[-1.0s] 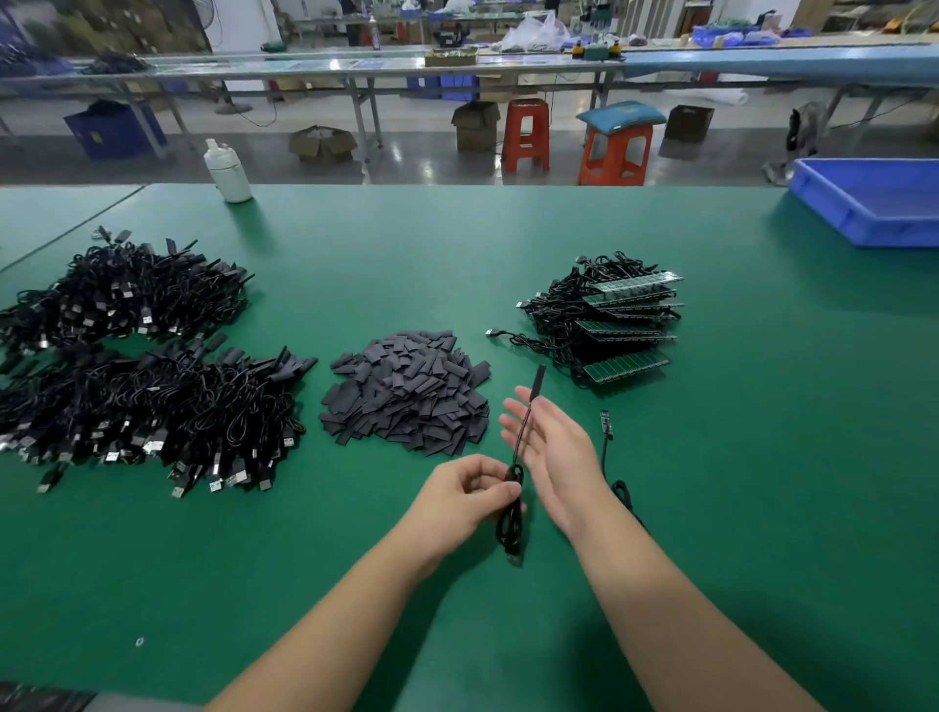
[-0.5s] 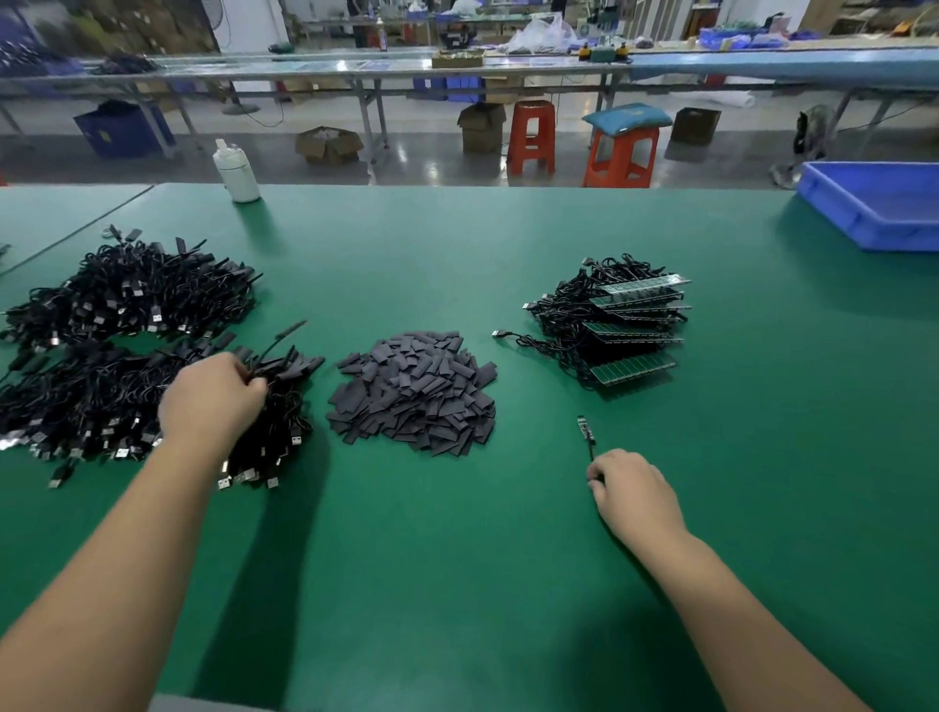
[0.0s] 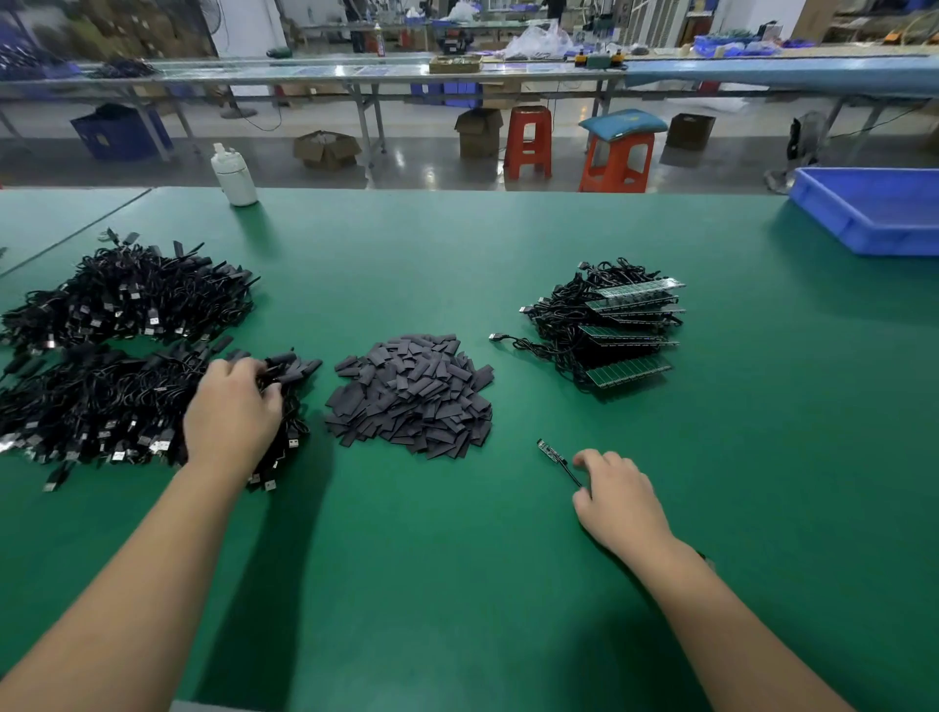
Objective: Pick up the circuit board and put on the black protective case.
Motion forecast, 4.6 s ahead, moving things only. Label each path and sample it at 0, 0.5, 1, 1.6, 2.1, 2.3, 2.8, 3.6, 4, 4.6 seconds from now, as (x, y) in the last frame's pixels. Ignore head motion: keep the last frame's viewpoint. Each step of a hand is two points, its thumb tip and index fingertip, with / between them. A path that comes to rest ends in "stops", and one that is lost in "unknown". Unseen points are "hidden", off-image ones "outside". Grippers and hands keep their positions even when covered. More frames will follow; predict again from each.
black USB cable with circuit board: (602, 499) (613, 514) (610, 519) (604, 521) (607, 521) (606, 522) (607, 520) (608, 520) (620, 521) (616, 518)
black protective case: hidden hidden hidden hidden (380, 430) (441, 473) (455, 486) (461, 498) (468, 500) (482, 486)
left hand: (272, 384)/(256, 371) (402, 455)/(396, 421) (413, 452)/(414, 433) (411, 430)/(399, 431) (387, 430)/(393, 431) (419, 472)/(423, 480) (441, 484)/(442, 470) (458, 494)/(466, 486) (463, 497)/(470, 485) (480, 489)/(487, 475)
right hand: (585, 484)/(579, 457) (534, 477)/(525, 472) (523, 474)/(515, 468) (518, 491)/(506, 487) (518, 494)/(506, 490) (519, 495)/(507, 488) (520, 495)/(508, 488) (521, 497)/(511, 490) (531, 482)/(523, 479) (518, 501)/(512, 485)

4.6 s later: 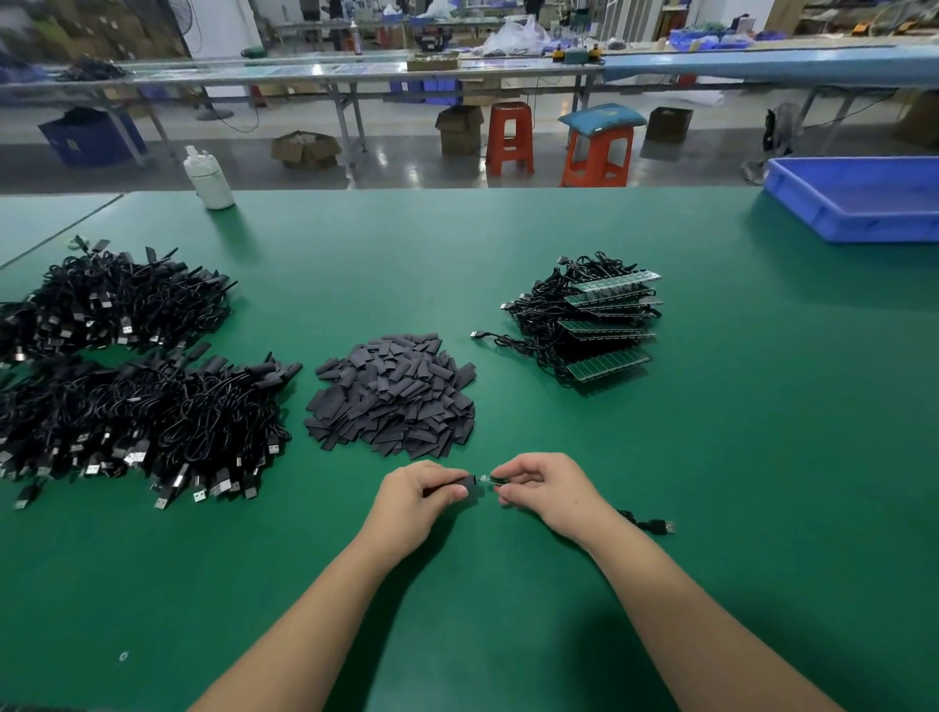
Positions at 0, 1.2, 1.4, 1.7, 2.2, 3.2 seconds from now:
black USB cable with circuit board: (594, 511) (594, 520) (593, 521) (590, 520) (591, 522) (511, 490)
black protective case: (465, 484) (478, 500) (479, 500) (476, 502) (485, 502) (535, 389)
left hand: (463, 487)/(469, 473) (482, 506)/(492, 495) (474, 498)/(483, 508) (478, 505)/(486, 490) (480, 504)/(487, 496) (519, 504)/(520, 508)
right hand: (501, 497)/(494, 482) (492, 509)/(485, 478) (493, 504)/(489, 494) (495, 497)/(483, 506) (505, 497)/(496, 506) (524, 411)/(513, 403)

